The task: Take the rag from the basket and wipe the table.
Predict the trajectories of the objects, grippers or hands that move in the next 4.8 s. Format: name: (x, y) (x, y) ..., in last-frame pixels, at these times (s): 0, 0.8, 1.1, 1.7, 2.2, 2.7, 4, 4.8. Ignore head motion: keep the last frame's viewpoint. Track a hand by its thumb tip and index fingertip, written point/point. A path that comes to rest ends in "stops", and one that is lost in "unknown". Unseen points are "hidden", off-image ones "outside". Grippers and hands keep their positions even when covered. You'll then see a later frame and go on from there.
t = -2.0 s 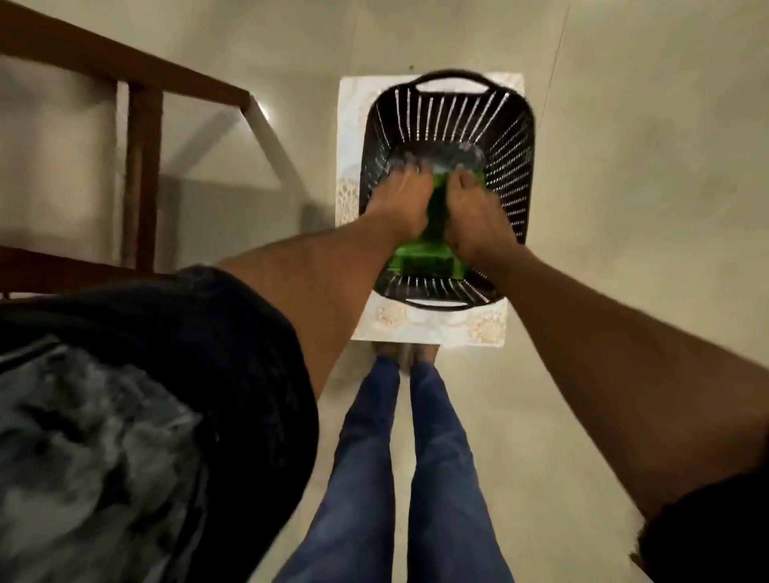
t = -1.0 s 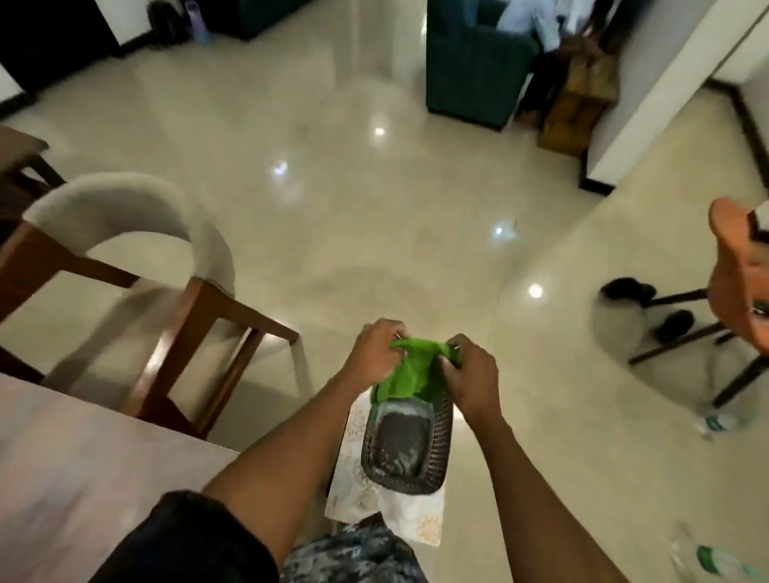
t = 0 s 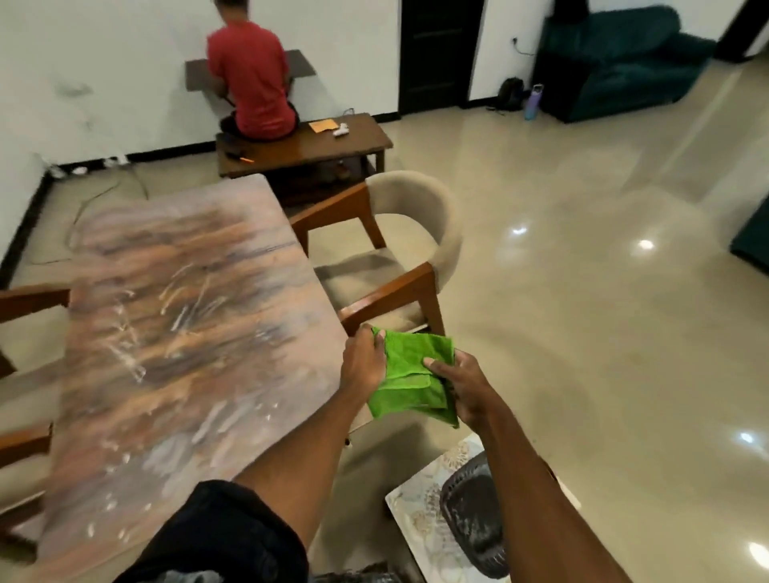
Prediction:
green rag: (412, 375) (101, 459) (49, 525) (80, 509) (88, 474) (87, 499) (114, 481) (90, 510)
left hand: (378, 332)/(374, 342) (0, 445)/(57, 452) outside/(19, 536) (34, 543)/(16, 535) (55, 487)/(28, 467) (49, 531)/(35, 510) (58, 480)/(53, 456) (28, 490)/(22, 471)
right hand: (422, 364)/(420, 353) (114, 440)/(113, 427) (58, 507)/(57, 493) (95, 515)/(100, 473) (73, 488)/(82, 452) (69, 518)/(78, 479) (95, 491)/(113, 451) (44, 538)/(67, 491)

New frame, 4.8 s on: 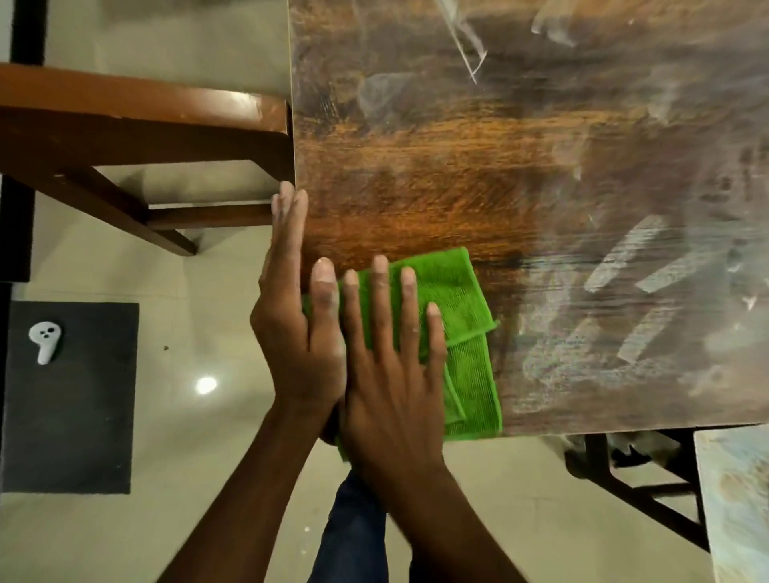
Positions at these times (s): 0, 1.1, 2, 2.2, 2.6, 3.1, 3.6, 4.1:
green rag: (415, 346) (510, 369) (599, 326) (754, 341) (671, 318) (655, 258) (664, 125) (751, 362)
left hand: (309, 262)/(287, 207) (395, 275)/(377, 215) (420, 268)/(405, 203) (528, 249)/(515, 182) (561, 223)/(546, 163) (547, 218)/(538, 163) (564, 217)/(539, 161) (565, 224)/(536, 165)
right hand: (332, 358)/(363, 285) (458, 360)/(502, 302) (546, 318)/(587, 254) (704, 319)/(754, 265) (588, 308)/(636, 241) (586, 260)/(628, 191) (620, 108)/(652, 46) (681, 362)/(717, 299)

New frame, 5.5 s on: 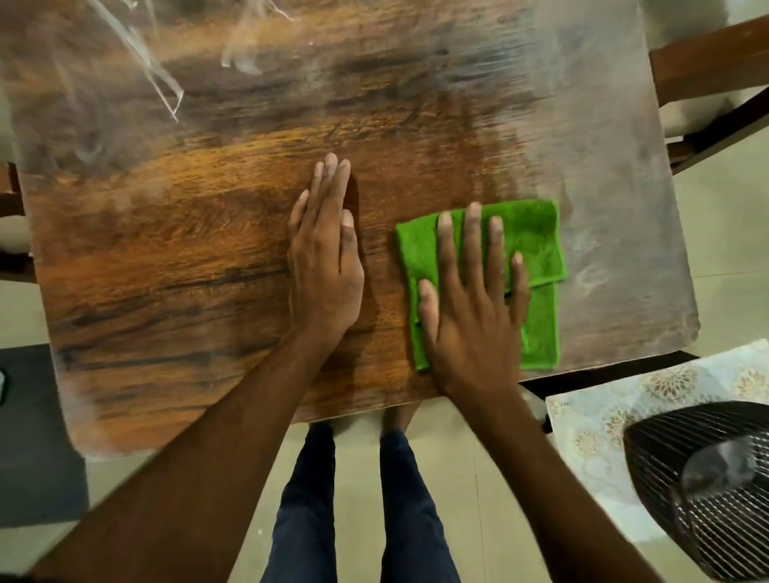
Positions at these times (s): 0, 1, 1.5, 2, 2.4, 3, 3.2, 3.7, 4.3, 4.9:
green rag: (483, 288) (526, 192) (582, 241) (574, 215) (601, 230) (597, 310) (533, 322) (627, 170) (645, 223) (658, 306)
left hand: (338, 211)/(336, 164) (416, 201)/(403, 142) (448, 194)/(424, 135) (449, 195)/(423, 136) (447, 192)/(424, 133) (447, 192)/(426, 131) stops
right hand: (432, 280)/(460, 220) (483, 192)/(505, 130) (533, 237)/(568, 176) (515, 220)/(554, 156) (547, 234)/(575, 170) (541, 321)/(563, 258) (493, 356)/(502, 293) (619, 165)/(645, 105) (626, 218)/(651, 157) (628, 311)/(653, 255)

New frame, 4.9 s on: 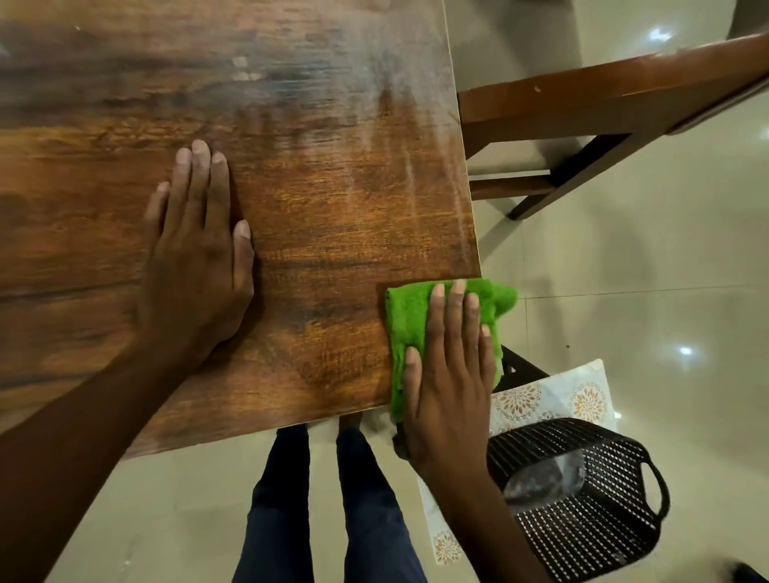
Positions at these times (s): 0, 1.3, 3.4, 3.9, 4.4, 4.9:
green rag: (445, 346) (435, 258) outside (356, 353) (367, 353) (414, 228)
left hand: (237, 220)/(207, 150) (224, 218)/(183, 151) outside outside (277, 288)/(253, 223) (291, 290)/(271, 228)
right hand: (419, 350)/(445, 296) (424, 248)/(452, 191) outside (318, 360)/(330, 299) (323, 356)/(337, 297) (380, 229)/(399, 165)

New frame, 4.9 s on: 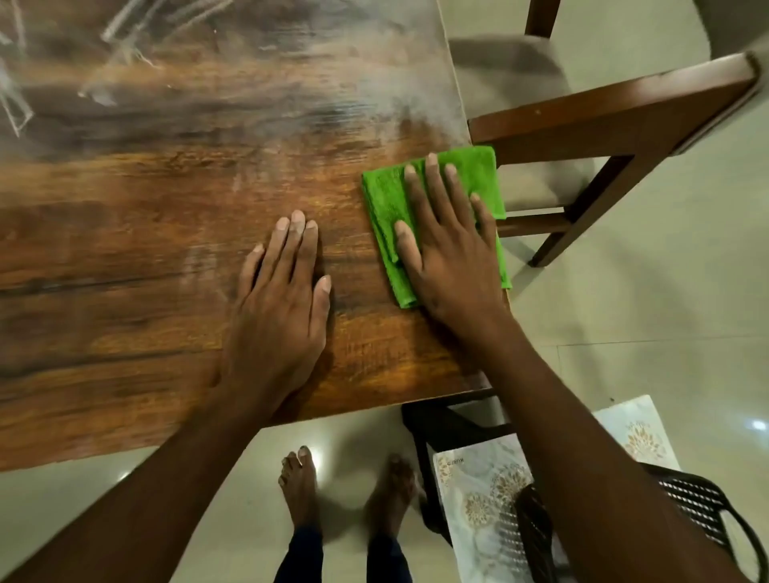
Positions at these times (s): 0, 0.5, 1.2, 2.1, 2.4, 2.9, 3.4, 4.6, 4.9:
green rag: (436, 226) (446, 288) (418, 223) stops
left hand: (321, 277)/(307, 222) (326, 277)/(311, 219) (346, 240)/(335, 152) unknown
right hand: (405, 225)/(420, 170) (405, 296)/(421, 234) (513, 276)/(554, 195) unknown

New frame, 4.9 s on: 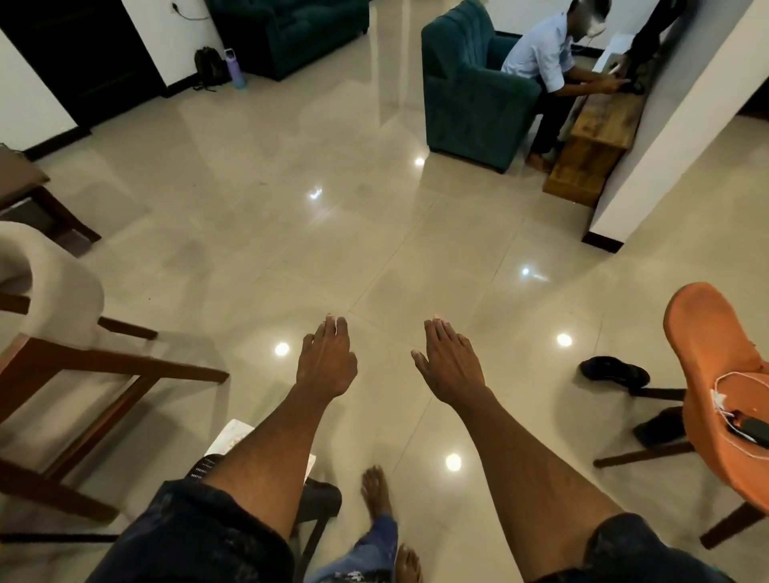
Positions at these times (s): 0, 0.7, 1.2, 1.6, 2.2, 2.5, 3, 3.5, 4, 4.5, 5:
left hand: (346, 349)/(336, 318) (316, 268)/(302, 247) (240, 263)/(216, 247) (191, 269)/(163, 258) (139, 237)/(107, 233) (132, 248)/(93, 250) (103, 259)/(64, 264) (49, 276)/(6, 283) outside outside outside
right hand: (416, 348)/(430, 323) (375, 255)/(384, 234) (287, 223)/(285, 205) (233, 227)/(228, 212) (172, 201)/(164, 191) (158, 207)/(146, 199) (123, 217)/(110, 213) (59, 220)/(52, 221) outside outside outside

